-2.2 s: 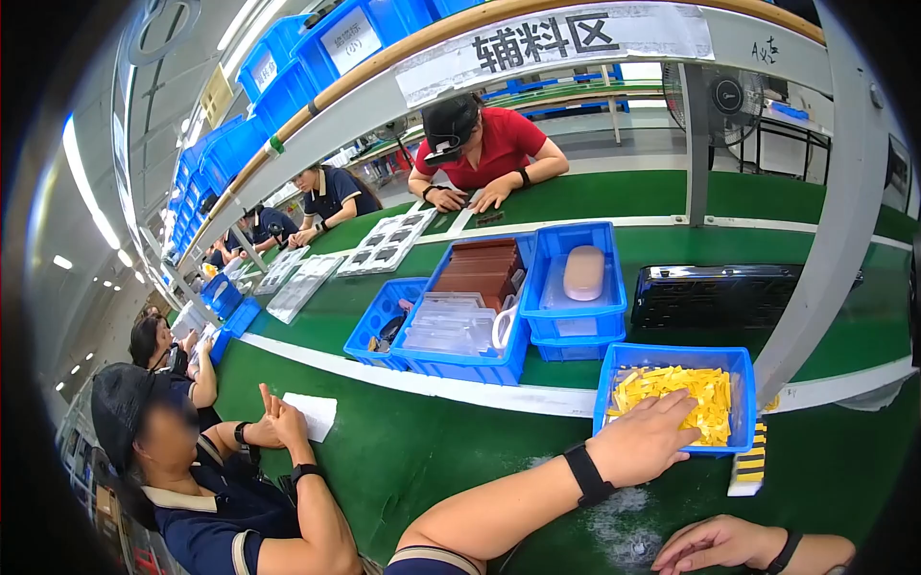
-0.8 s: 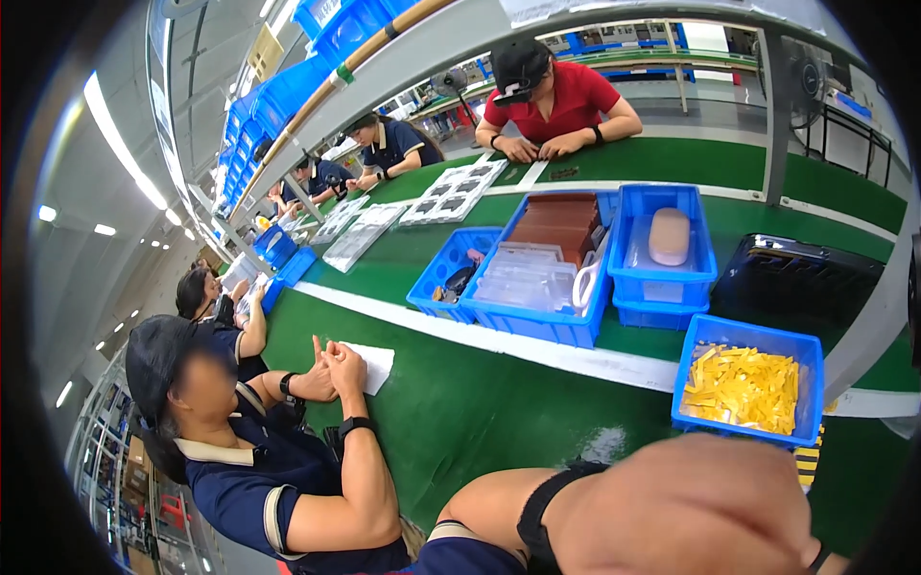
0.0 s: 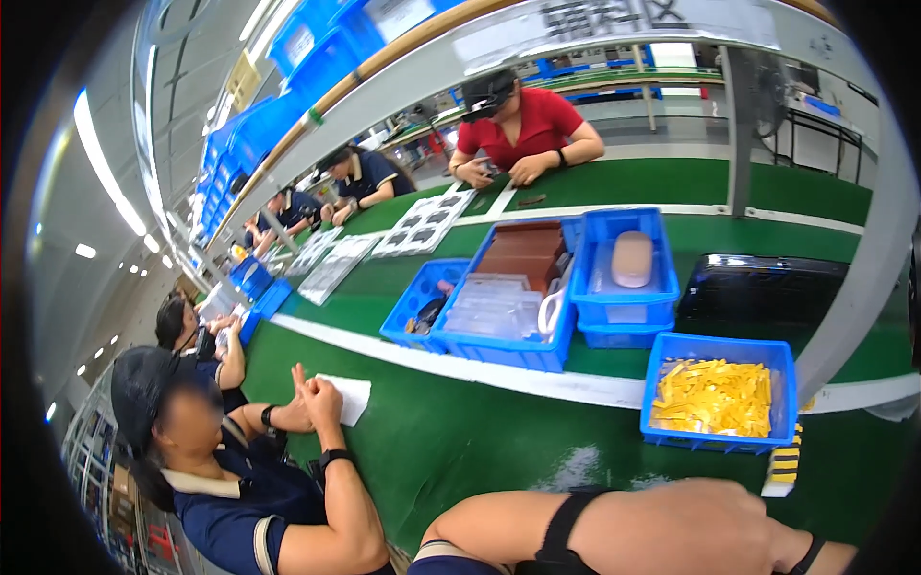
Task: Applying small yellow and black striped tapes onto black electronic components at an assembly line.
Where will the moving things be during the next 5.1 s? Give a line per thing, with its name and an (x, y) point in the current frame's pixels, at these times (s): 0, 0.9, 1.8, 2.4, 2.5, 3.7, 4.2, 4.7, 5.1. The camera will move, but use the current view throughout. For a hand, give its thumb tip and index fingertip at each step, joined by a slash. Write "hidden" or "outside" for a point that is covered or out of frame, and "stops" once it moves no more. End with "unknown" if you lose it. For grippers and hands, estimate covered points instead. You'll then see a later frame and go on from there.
left hand: outside outside (675, 413)/(697, 351) (654, 423)/(687, 362) (654, 423)/(687, 362) (670, 416)/(697, 359) stops
right hand: (717, 562)/(698, 553) (717, 565)/(696, 559) (689, 569)/(669, 564) (681, 565)/(661, 561) (679, 565)/(660, 561) (676, 560)/(654, 557) unknown

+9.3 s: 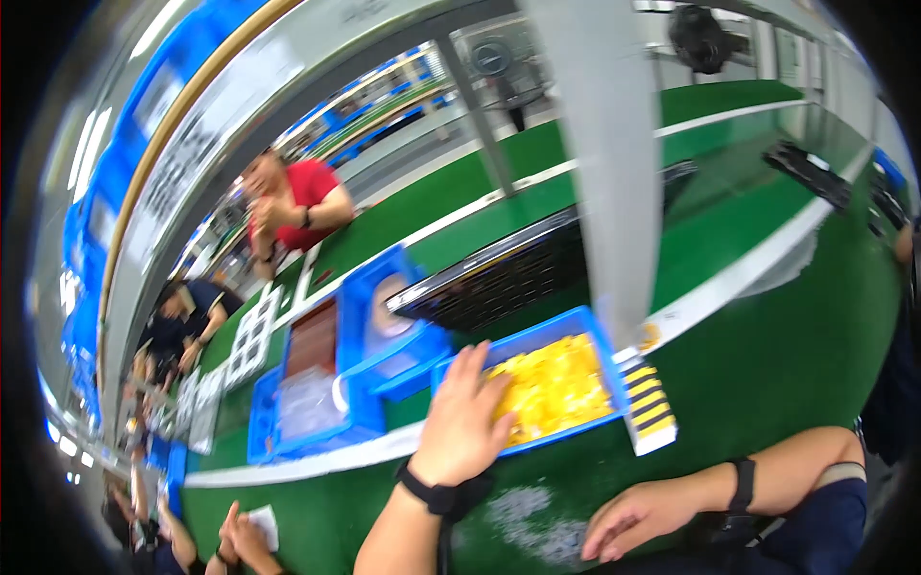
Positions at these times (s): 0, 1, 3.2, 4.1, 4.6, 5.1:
left hand: (507, 419)/(506, 378) (525, 404)/(517, 369) unknown
right hand: (608, 560)/(586, 558) (629, 539)/(613, 538) unknown

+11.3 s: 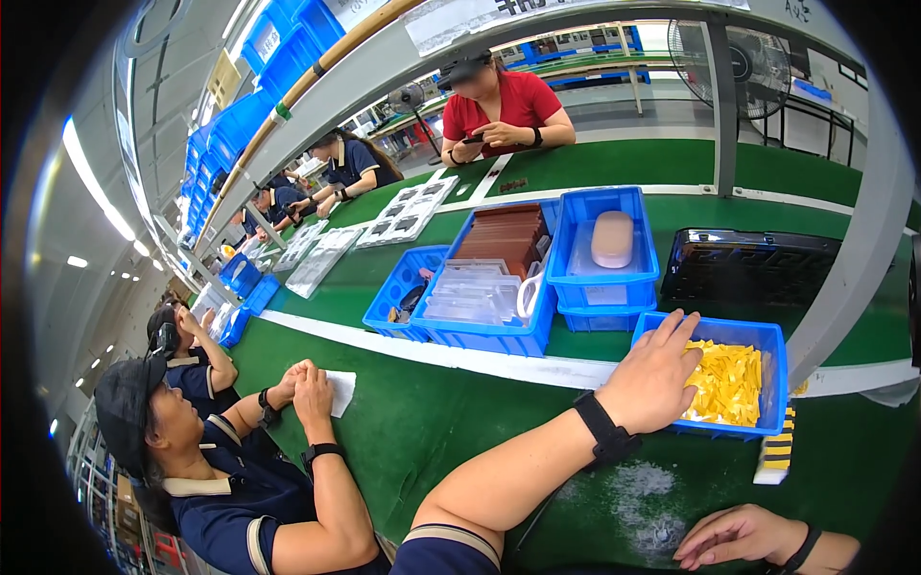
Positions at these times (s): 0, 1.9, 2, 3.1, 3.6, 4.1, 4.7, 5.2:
right hand: (702, 560)/(686, 555) (701, 560)/(682, 555) (700, 561)/(679, 556) (657, 553)/(640, 548) (877, 400)/(875, 391) unknown

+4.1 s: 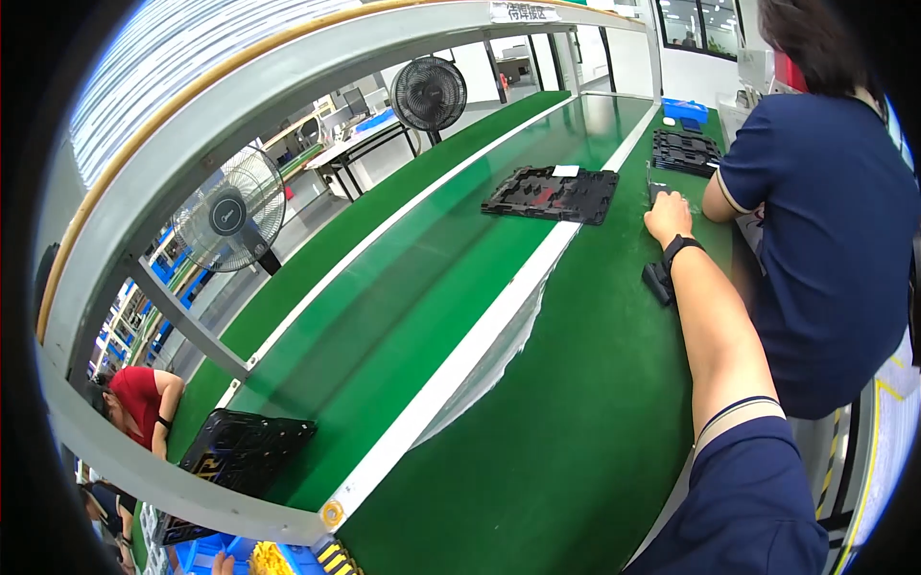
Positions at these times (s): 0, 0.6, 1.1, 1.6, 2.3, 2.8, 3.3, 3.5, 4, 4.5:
small black component with flex cables: (659, 194) (653, 191) (642, 306) outside outside outside outside outside outside outside
black plastic tray with white label: (551, 194) (551, 194) (551, 194) (551, 194) (551, 194) (546, 195) (548, 225) (555, 320) (561, 540) outside
left hand: outside/(227, 561) outside/(220, 570) outside outside outside outside outside outside outside outside
right hand: (652, 212)/(659, 202) (658, 195)/(665, 198) (653, 317)/(656, 278) (555, 551)/(538, 511) (507, 367)/(508, 352) (580, 228)/(594, 201) (603, 255)/(611, 241) (658, 321)/(663, 316) (687, 472)/(685, 461) outside

